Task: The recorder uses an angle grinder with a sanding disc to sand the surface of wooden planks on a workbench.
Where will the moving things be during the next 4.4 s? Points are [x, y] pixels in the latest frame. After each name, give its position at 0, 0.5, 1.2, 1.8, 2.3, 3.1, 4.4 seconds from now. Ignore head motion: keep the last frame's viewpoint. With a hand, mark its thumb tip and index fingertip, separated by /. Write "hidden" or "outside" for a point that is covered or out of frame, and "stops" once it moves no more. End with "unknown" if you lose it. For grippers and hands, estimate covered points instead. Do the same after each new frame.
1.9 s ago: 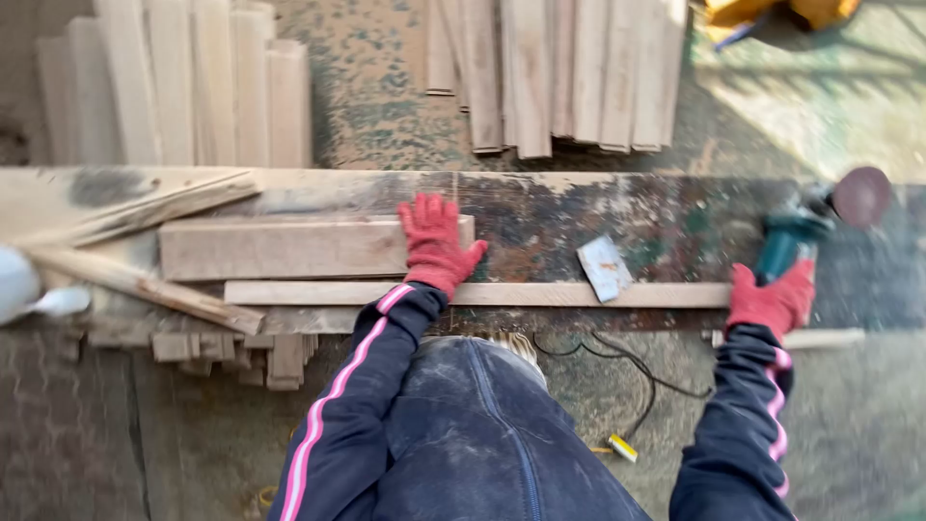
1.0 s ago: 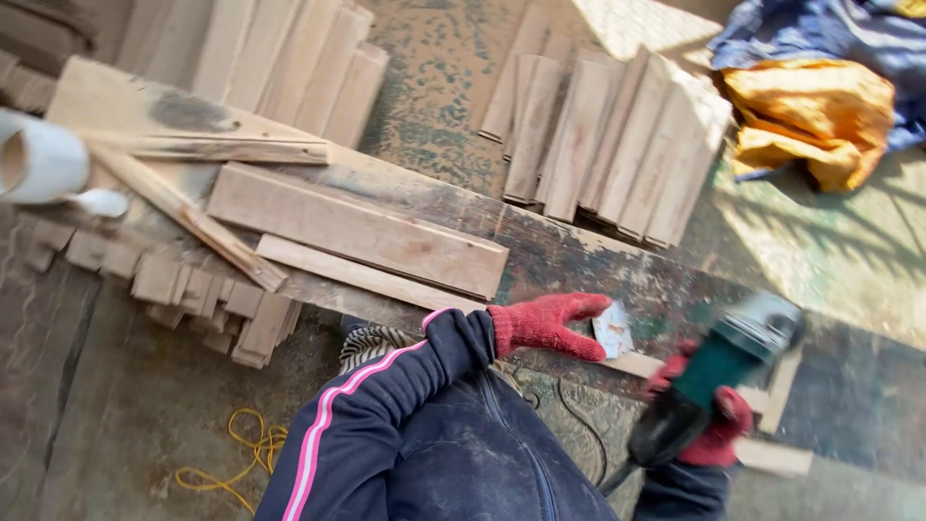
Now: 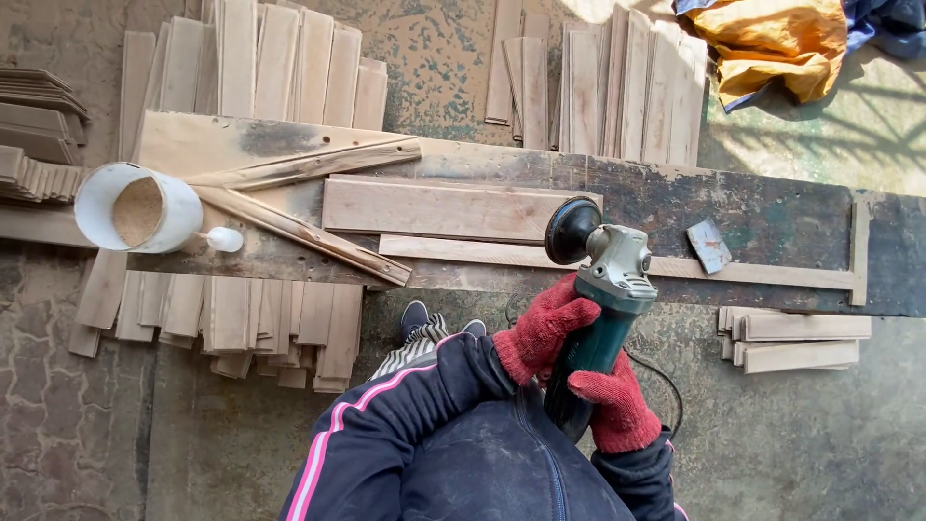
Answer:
teal angle grinder with sanding disc: [605, 321] [602, 303] [502, 259] [520, 260] [474, 269] [456, 275] [523, 249]
wide light wooden plank: [462, 211] [462, 211] [462, 211] [462, 211] [462, 211] [495, 187] [462, 208]
left hand: [603, 305]/[609, 277] [642, 332]/[626, 293] [535, 288]/[517, 263] [546, 285]/[535, 267] [504, 312]/[507, 269] [496, 315]/[488, 271] [554, 278]/[541, 255]
right hand: [559, 385]/[575, 328] [572, 370]/[580, 332] [472, 319]/[490, 302] [494, 317]/[515, 300] [614, 205]/[631, 199] [608, 186]/[644, 180] [500, 307]/[520, 279]

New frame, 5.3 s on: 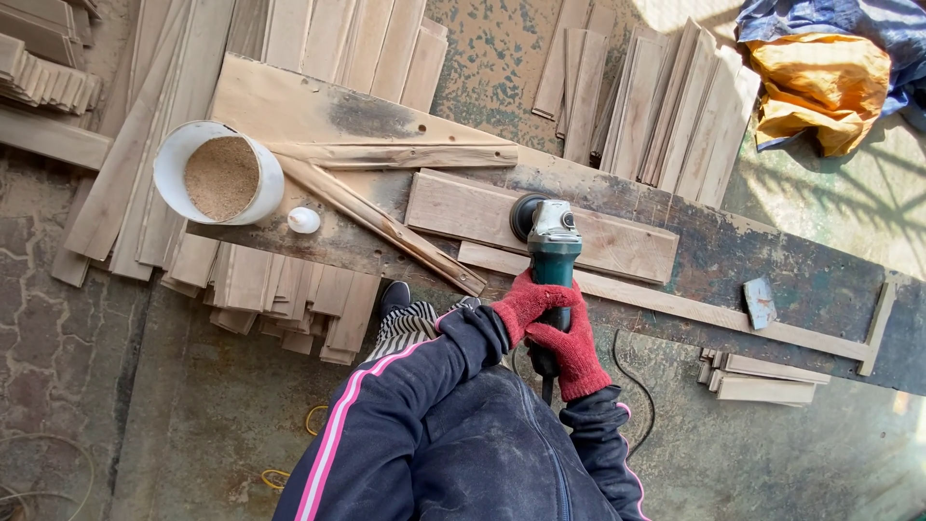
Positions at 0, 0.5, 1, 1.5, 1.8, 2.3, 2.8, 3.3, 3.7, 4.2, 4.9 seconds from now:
teal angle grinder with sanding disc: [551, 269] [526, 258] [497, 246] [552, 255] [571, 260] [512, 241] [469, 232] [473, 224] [541, 242] [508, 242] [475, 243]
left hand: [579, 296]/[562, 276] [558, 283]/[548, 264] [523, 267]/[509, 247] [575, 279]/[557, 261] [587, 288]/[580, 271] [509, 225]/[530, 245] [495, 240]/[481, 233] [499, 233]/[489, 228] [562, 263]/[548, 250] [530, 258]/[517, 248] [497, 255]/[486, 246]
right hand: [529, 322]/[570, 273] [505, 316]/[543, 261] [479, 309]/[513, 248] [531, 314]/[566, 264] [547, 311]/[580, 274] [499, 299]/[531, 248] [444, 296]/[481, 237] [446, 284]/[480, 232] [508, 295]/[538, 268] [487, 300]/[514, 266] [445, 310]/[479, 255]

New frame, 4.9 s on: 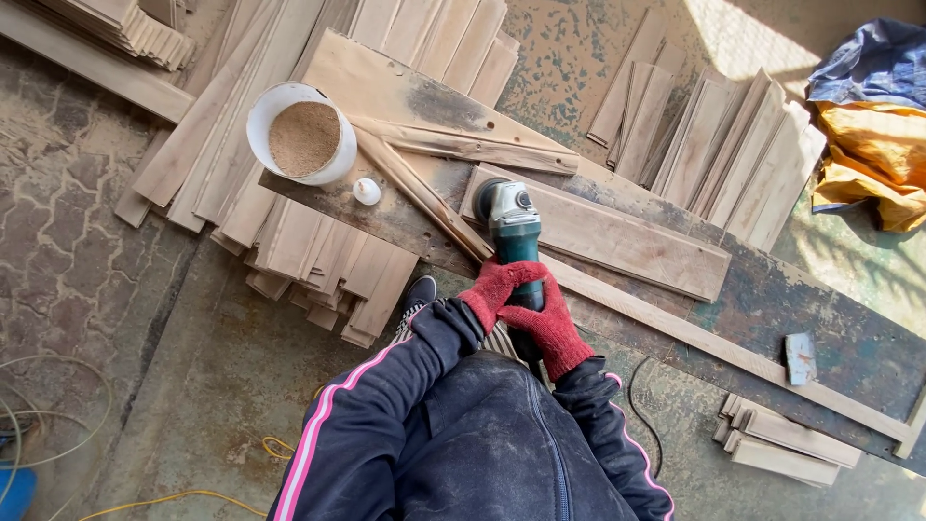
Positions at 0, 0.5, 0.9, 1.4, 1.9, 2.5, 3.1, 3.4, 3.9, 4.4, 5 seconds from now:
teal angle grinder with sanding disc: [517, 252] [518, 252] [530, 246] [527, 240] [529, 249] [529, 251] [590, 273] [538, 258] [558, 282] [565, 287] [518, 268]
left hand: [537, 266]/[525, 258] [543, 263]/[530, 257] [552, 262]/[538, 254] [550, 256]/[541, 250] [550, 270]/[540, 260] [552, 270]/[540, 259] [607, 294]/[597, 283] [560, 276]/[548, 267] [582, 304]/[567, 288] [582, 310]/[580, 294] [538, 274]/[526, 274]
right hand: [481, 309]/[519, 264] [490, 311]/[522, 271] [500, 302]/[527, 272] [493, 297]/[522, 272] [498, 304]/[527, 275] [496, 306]/[526, 280] [554, 317]/[579, 307] [505, 309]/[532, 283] [519, 330]/[547, 312] [527, 333]/[554, 316] [480, 323]/[510, 287]

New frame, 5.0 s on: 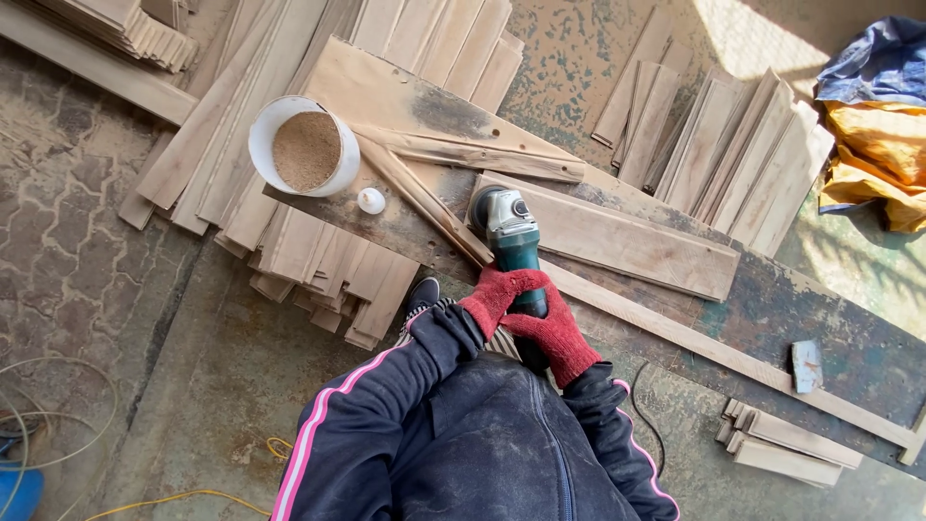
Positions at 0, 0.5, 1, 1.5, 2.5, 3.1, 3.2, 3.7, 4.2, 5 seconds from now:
teal angle grinder with sanding disc: [517, 260] [508, 254] [575, 262] [491, 238] [540, 254] [554, 253] [579, 260] [526, 265] [529, 273] [517, 261]
left hand: [537, 266]/[525, 266] [531, 266]/[517, 257] [593, 280]/[580, 270] [518, 251]/[503, 246] [561, 270]/[546, 260] [574, 270]/[558, 260] [597, 279]/[581, 268] [554, 279]/[532, 272] [554, 286]/[537, 275] [541, 275]/[521, 267]
right hand: [478, 318]/[508, 281] [476, 312]/[503, 280] [528, 310]/[556, 298] [459, 297]/[489, 266] [509, 308]/[535, 285] [522, 301]/[544, 281] [543, 305]/[566, 290] [507, 326]/[530, 292] [504, 327]/[532, 291] [492, 317]/[518, 282]

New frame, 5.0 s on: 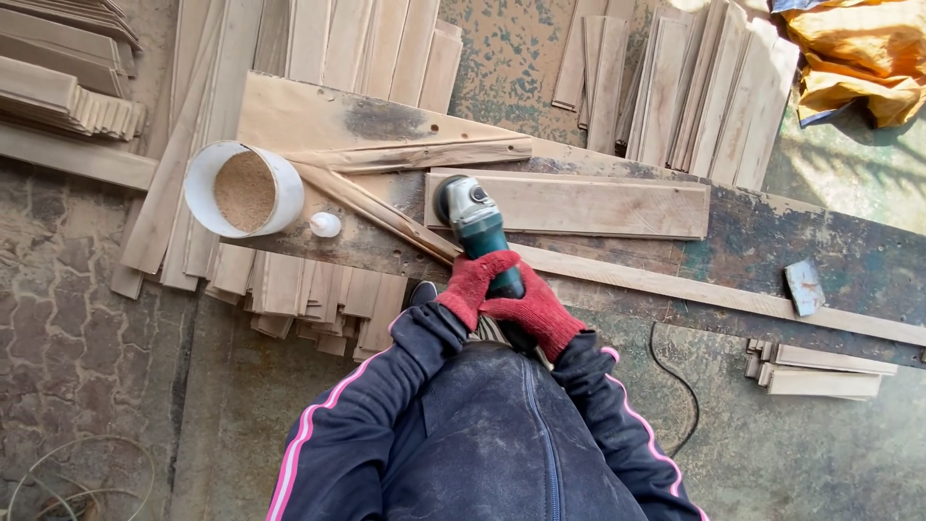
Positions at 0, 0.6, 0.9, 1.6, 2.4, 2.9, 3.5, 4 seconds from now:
teal angle grinder with sanding disc: [483, 245] [550, 230] [588, 231] [593, 225] [473, 214] [524, 221] [576, 239] [467, 241]
left hand: [512, 253]/[495, 248] [579, 239]/[560, 235] [613, 242]/[591, 237] [617, 234]/[596, 230] [500, 212]/[483, 212] [547, 226]/[532, 222] [608, 246]/[586, 240] [505, 235]/[484, 236]
right hand: [462, 307]/[489, 265] [528, 294]/[549, 265] [564, 294]/[582, 272] [571, 285]/[592, 267] [472, 287]/[486, 246] [510, 289]/[527, 253] [559, 306]/[576, 279] [473, 318]/[480, 268]

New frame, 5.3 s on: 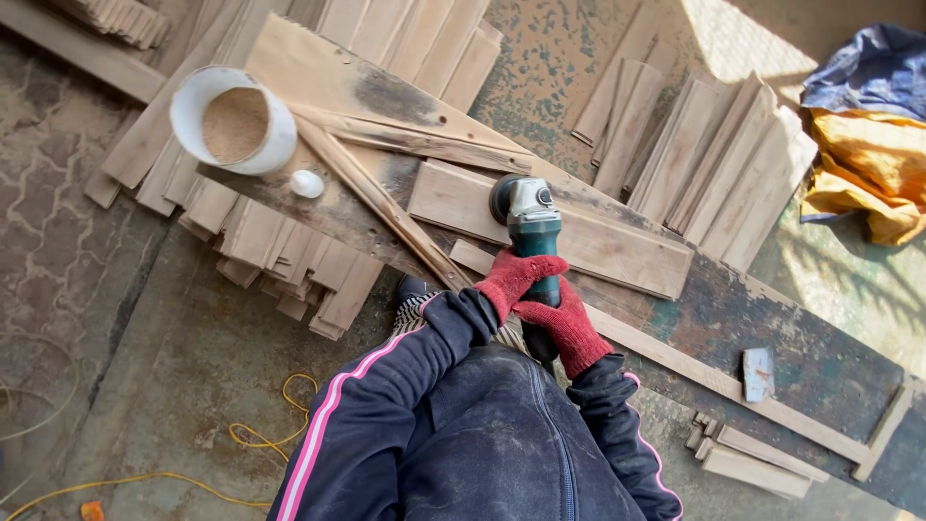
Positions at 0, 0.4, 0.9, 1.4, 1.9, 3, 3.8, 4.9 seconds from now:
teal angle grinder with sanding disc: [534, 249] [458, 209] [549, 253] [575, 284] [482, 251] [499, 255] [526, 271] [506, 252]
left hand: [562, 265]/[547, 256] [484, 217]/[470, 215] [572, 269]/[558, 259] [600, 306]/[583, 291] [510, 261]/[495, 255] [521, 273]/[509, 263] [548, 294]/[531, 279] [533, 275]/[494, 259]
right hand: [499, 305]/[525, 282] [434, 281]/[457, 249] [511, 309]/[535, 290] [539, 334]/[560, 318] [454, 314]/[480, 285] [467, 309]/[493, 287] [488, 316]/[512, 304] [485, 313]/[510, 276]

